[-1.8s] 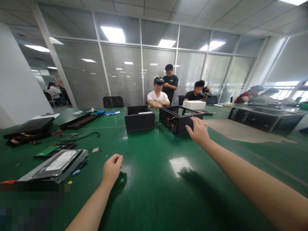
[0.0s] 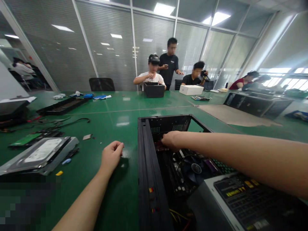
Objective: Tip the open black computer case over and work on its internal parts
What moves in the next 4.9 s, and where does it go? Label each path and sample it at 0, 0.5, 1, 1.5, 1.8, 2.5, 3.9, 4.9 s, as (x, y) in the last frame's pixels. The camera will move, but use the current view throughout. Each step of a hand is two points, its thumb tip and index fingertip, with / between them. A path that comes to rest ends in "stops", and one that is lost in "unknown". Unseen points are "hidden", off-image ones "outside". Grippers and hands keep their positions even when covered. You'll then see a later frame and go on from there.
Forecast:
black computer case with dark fan and yellow-labelled power supply: (197, 183) (197, 183) (197, 183) (194, 173) (185, 160) (155, 86) stops
black computer case with light-blue fan: (154, 90) (154, 90) (154, 90) (154, 90) (154, 90) (154, 90) (154, 90) (188, 115)
red expansion card: (162, 146) (169, 137) (169, 140) (172, 136) (172, 136) hidden hidden hidden
left hand: (123, 144)/(123, 150) (124, 144)/(123, 150) (125, 145)/(124, 151) (124, 145)/(122, 151) (118, 144)/(118, 151) (115, 144)/(115, 151) (74, 160)/(68, 156) (77, 153)/(72, 151)
right hand: (174, 151)/(167, 146) (171, 133)/(167, 130) (167, 138)/(166, 137) outside/(202, 218) (222, 200)/(185, 185) (139, 145)/(133, 136) (194, 125)/(195, 115) (181, 119)/(186, 119)

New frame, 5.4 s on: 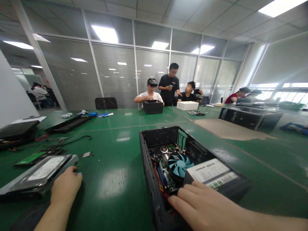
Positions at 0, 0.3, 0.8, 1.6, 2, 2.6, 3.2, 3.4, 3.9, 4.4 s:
black computer case with light-blue fan: (188, 176) (188, 176) (188, 176) (188, 176) (188, 176) (188, 176) (178, 168) (156, 151) (130, 117) (130, 117)
dark graphics card with small round fan: (165, 150) (165, 150) (163, 151) (163, 150) (163, 143) (167, 146) (159, 147) hidden hidden hidden
right hand: (177, 227)/(168, 210) (166, 143)/(161, 138) (172, 155)/(158, 149) (170, 153)/(160, 143) (165, 145)/(163, 140) (162, 140)/(160, 137) (214, 194)/(181, 179) (172, 157)/(152, 140) (142, 174)/(137, 159) (173, 156)/(172, 149)

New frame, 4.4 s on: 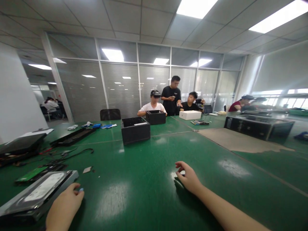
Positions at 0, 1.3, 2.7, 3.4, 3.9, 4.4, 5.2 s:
black computer case with dark fan and yellow-labelled power supply: (156, 117) (192, 164) (188, 213) (188, 213) (188, 213) (173, 198) (156, 120)
red expansion card: hidden hidden (158, 176) (168, 168) (158, 173) (158, 173) hidden
left hand: (83, 189)/(81, 187) (86, 185)/(81, 181) (86, 187)/(85, 183) (87, 188)/(86, 184) (84, 188)/(84, 182) (86, 188)/(84, 184) (85, 189)/(83, 187)
right hand: (179, 172)/(176, 164) (177, 183)/(190, 177) (169, 179)/(164, 172) (167, 164)/(166, 162) (181, 212)/(175, 186) outside/(186, 205) (151, 174)/(148, 161)

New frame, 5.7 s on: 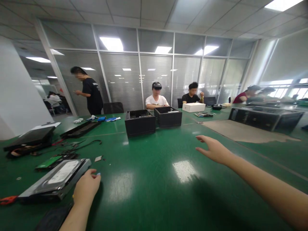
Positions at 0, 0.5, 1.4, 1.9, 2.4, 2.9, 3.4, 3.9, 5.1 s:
black computer case with light-blue fan: (168, 117) (183, 129) (209, 191) (211, 192) (211, 192) (211, 192) (211, 192) hidden (152, 119)
dark graphics card with small round fan: hidden hidden (182, 159) (178, 157) (174, 153) (179, 155) (174, 156) (174, 156) hidden
right hand: (197, 148)/(196, 138) (178, 130)/(180, 126) outside (180, 160)/(179, 152) (180, 158)/(174, 151) (177, 147)/(176, 146) (188, 163)/(180, 151) unknown

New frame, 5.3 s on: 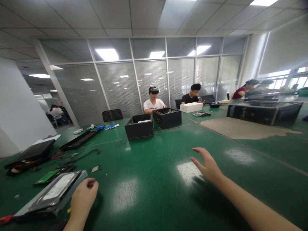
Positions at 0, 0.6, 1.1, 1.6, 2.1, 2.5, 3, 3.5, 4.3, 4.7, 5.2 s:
black computer case with dark fan and yellow-labelled power supply: (167, 118) (187, 134) (194, 167) (209, 209) (209, 209) (209, 209) (209, 209) (174, 169) (136, 127) stops
red expansion card: hidden hidden hidden (168, 170) (173, 168) (179, 160) (179, 161) (175, 161) hidden hidden hidden
left hand: (97, 181)/(95, 181) (97, 181)/(95, 181) (97, 182)/(96, 181) (99, 180)/(99, 180) (101, 180)/(101, 179) (102, 181)/(102, 180) (101, 180)/(101, 179) (99, 181)/(99, 180) (97, 181)/(97, 180) (93, 181)/(94, 182) (93, 180)/(93, 181)
right hand: (193, 159)/(193, 150) (182, 137)/(187, 130) (184, 211)/(179, 183) (168, 168)/(169, 158) (180, 173)/(174, 167) (173, 158)/(172, 156) (175, 161)/(174, 157) unknown

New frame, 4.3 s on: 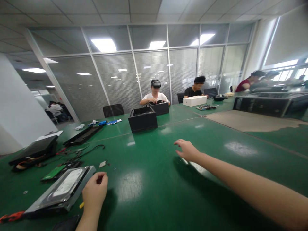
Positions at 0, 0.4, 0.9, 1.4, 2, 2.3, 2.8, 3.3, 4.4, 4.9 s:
black computer case with light-blue fan: (160, 108) (160, 108) (160, 108) (192, 129) (214, 157) (219, 183) stops
dark graphics card with small round fan: hidden hidden hidden hidden (190, 145) (190, 145) (181, 155) (182, 157) (188, 151) (191, 152)
right hand: (178, 151)/(175, 145) (207, 155)/(204, 151) (202, 155)/(200, 146) (203, 141)/(204, 129) (209, 197)/(201, 172) outside/(206, 218) (195, 158)/(175, 152) (193, 159)/(174, 155) (185, 142)/(185, 142) (192, 149)/(185, 144)

